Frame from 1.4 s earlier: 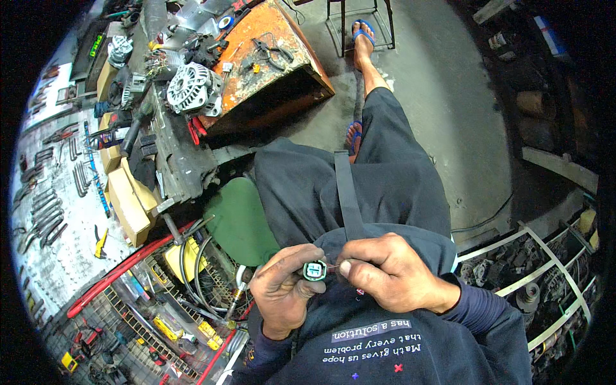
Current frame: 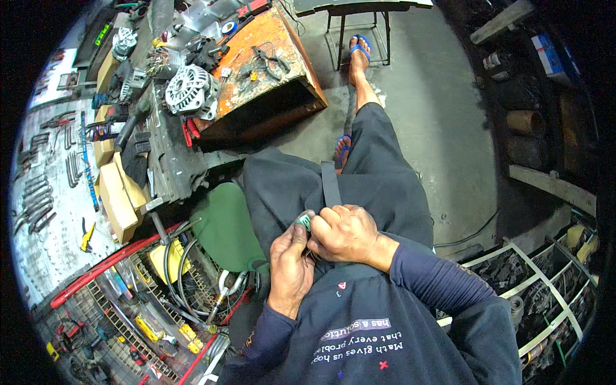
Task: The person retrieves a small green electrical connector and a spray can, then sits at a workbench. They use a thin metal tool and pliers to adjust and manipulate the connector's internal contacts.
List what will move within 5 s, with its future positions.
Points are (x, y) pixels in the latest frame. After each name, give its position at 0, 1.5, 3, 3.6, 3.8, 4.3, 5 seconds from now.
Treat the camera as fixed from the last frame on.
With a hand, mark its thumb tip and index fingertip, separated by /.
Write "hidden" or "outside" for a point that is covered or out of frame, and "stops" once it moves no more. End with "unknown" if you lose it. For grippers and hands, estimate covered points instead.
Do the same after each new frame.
small green electrical connector: (304, 222) (329, 228) (243, 147) (256, 226) (249, 218) (266, 245) (255, 270)
needle-nose pliers: (265, 60) (265, 60) (257, 62) (232, 44) (229, 68) (322, 180) (300, 228)
thin metal pin tool: hidden hidden (235, 112) (246, 193) (249, 196) (260, 204) (282, 222)
left hand: (296, 224)/(311, 213) (338, 222)/(346, 206) (230, 126)/(249, 119) (244, 205)/(258, 198) (234, 198)/(250, 189) (252, 216)/(271, 204) (267, 245)/(280, 232)
right hand: (308, 238)/(317, 225) (343, 214)/(340, 205) (268, 56)/(268, 68) (255, 53)/(251, 59) (244, 74)/(260, 81) (337, 220)/(330, 214) (319, 253)/(334, 243)

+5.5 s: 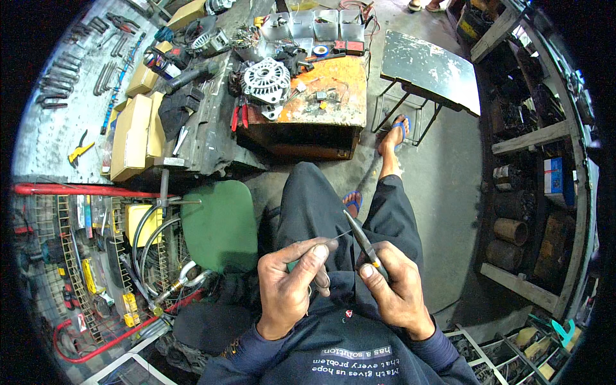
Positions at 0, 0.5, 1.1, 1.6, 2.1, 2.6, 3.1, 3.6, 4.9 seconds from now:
small green electrical connector: (293, 267) (300, 271) (289, 261) (302, 270) (310, 268) (307, 233) (304, 209) (333, 220) (358, 281)
needle-nose pliers: (365, 245) (365, 245) (370, 237) (362, 241) (361, 239) (366, 118) (353, 101) stops
thin metal pin tool: (341, 236) (342, 235) (335, 231) (336, 231) (336, 230) (328, 204) (323, 187) (405, 187) (381, 288)
left hand: (320, 247)/(332, 245) (327, 253)/(334, 245) (317, 246)/(326, 243) (322, 245)/(322, 230) (323, 244)/(325, 225) (293, 206)/(298, 207) (316, 200)/(318, 197) (345, 228)/(339, 199) (367, 293)/(368, 258)
right hand: (361, 269)/(369, 268) (357, 263)/(372, 265) (366, 260)/(368, 252) (358, 267)/(372, 270) (354, 261)/(370, 268) (361, 134)/(369, 134) (341, 170)/(345, 173) (398, 191)/(392, 202) (385, 297)/(394, 284)

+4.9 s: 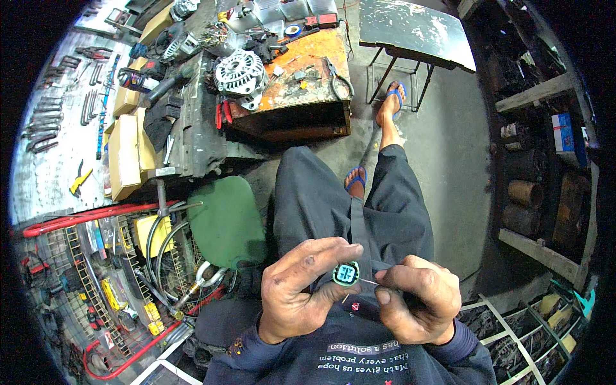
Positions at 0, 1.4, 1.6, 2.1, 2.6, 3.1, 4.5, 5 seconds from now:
small green electrical connector: (346, 274) (352, 275) (354, 264) (347, 238) (350, 209) (358, 191) (362, 248) (357, 247)
thin metal pin tool: (369, 282) (364, 273) hidden hidden hidden hidden (374, 249) (373, 263)
left hand: (358, 286)/(353, 248) (354, 291)/(364, 246) (350, 281)/(365, 239) (350, 246)/(349, 226) (352, 210)/(351, 205) (352, 204)/(356, 184) (361, 255)/(370, 232) (364, 259)/(358, 227)
right hand: (376, 291)/(381, 277) (369, 291)/(366, 267) (359, 285)/(363, 265) (354, 262)/(363, 246) (360, 222)/(368, 217) (373, 205)/(380, 196) (372, 267)/(376, 249) (377, 282)/(383, 263)

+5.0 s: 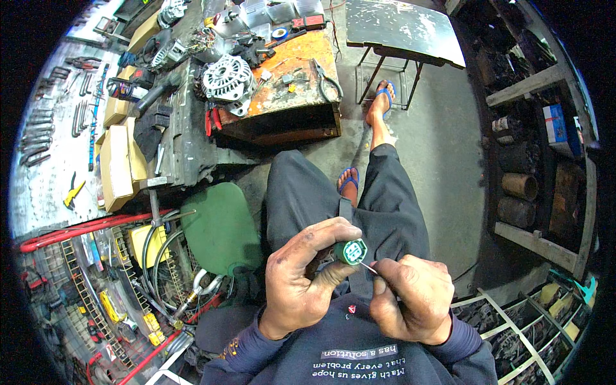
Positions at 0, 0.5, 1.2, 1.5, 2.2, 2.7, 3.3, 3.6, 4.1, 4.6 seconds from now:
small green electrical connector: (352, 252) (348, 257) (346, 254) (347, 249) (353, 264) (353, 265) (354, 262) (357, 269) (354, 264) (347, 235)
thin metal pin tool: (369, 268) (361, 274) (356, 264) (363, 264) (370, 272) (367, 273) (372, 275) (368, 274) (362, 267) hidden
left hand: (359, 264)/(352, 232) (356, 268)/(346, 237) (340, 267)/(343, 242) (331, 253)/(342, 234) (330, 257)/(355, 246) (331, 260)/(355, 246) (339, 274)/(363, 247) (344, 278)/(367, 255) (353, 272)/(364, 253) (346, 236)/(357, 232)
right hand: (374, 286)/(379, 267) (362, 296)/(370, 270) (359, 285)/(364, 269) (373, 280)/(374, 267) (372, 294)/(377, 273) (368, 295)/(376, 272) (373, 293)/(377, 269) (370, 294)/(381, 281) (363, 294)/(379, 274) (351, 255)/(363, 246)

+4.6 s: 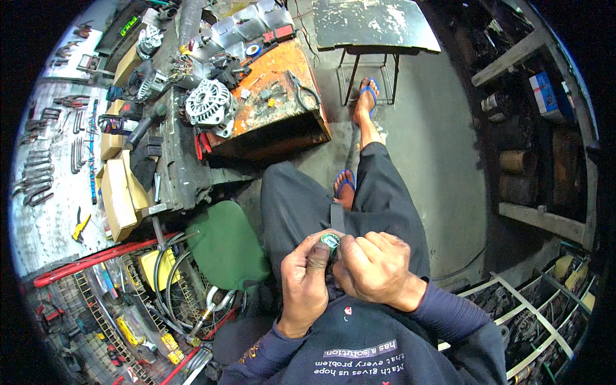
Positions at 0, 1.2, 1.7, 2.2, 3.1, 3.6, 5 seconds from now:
small green electrical connector: (329, 243) (258, 191) (261, 246) (271, 278) (293, 288) (286, 281) (288, 256)
needle-nose pliers: (298, 87) (306, 86) (313, 209) (304, 276) (330, 285) (330, 288) (332, 275)
left hand: (326, 244)/(340, 238) (234, 185)/(279, 185) (235, 235)/(285, 240) (249, 274)/(291, 259) (294, 290)/(306, 273) (268, 281)/(305, 267) (291, 257)/(307, 247)
right hand: (337, 261)/(346, 251) (308, 92)/(317, 92) (371, 236)/(373, 208) (388, 286)/(387, 267) (389, 283)/(393, 270) (395, 294)/(402, 272) (381, 287)/(392, 255)

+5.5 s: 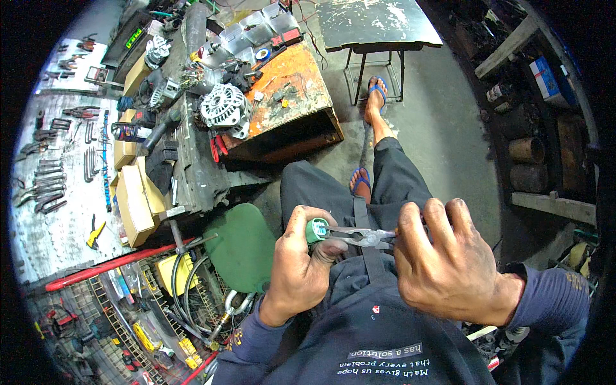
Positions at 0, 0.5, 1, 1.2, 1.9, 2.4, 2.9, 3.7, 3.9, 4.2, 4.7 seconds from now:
small green electrical connector: (317, 230) (318, 229) (312, 231) (309, 228) (316, 239) (332, 307) (297, 282) (302, 281) (305, 282) (313, 279) (316, 275)
needle-nose pliers: (366, 238) (366, 235) (360, 236) (354, 234) (365, 243) (387, 307) (384, 288) (359, 284) (361, 286) (360, 280) (362, 270)
left hand: (353, 239)/(330, 224) (352, 237)/(327, 224) (346, 238)/(321, 222) (345, 237)/(320, 223) (346, 251)/(332, 234) (347, 317)/(338, 297) (310, 305)/(315, 271) (323, 311)/(320, 266) (333, 303)/(323, 264) (335, 296)/(329, 268) (333, 283)/(321, 270)
right hand: (411, 260)/(419, 240) (410, 256)/(415, 234) (408, 264)/(417, 244) (404, 261)/(411, 240) (400, 258)/(401, 242) (418, 318)/(422, 305) (424, 288)/(431, 278) (412, 289)/(416, 275) (417, 297)/(419, 279) (411, 298)/(412, 280) (401, 268)/(395, 249)

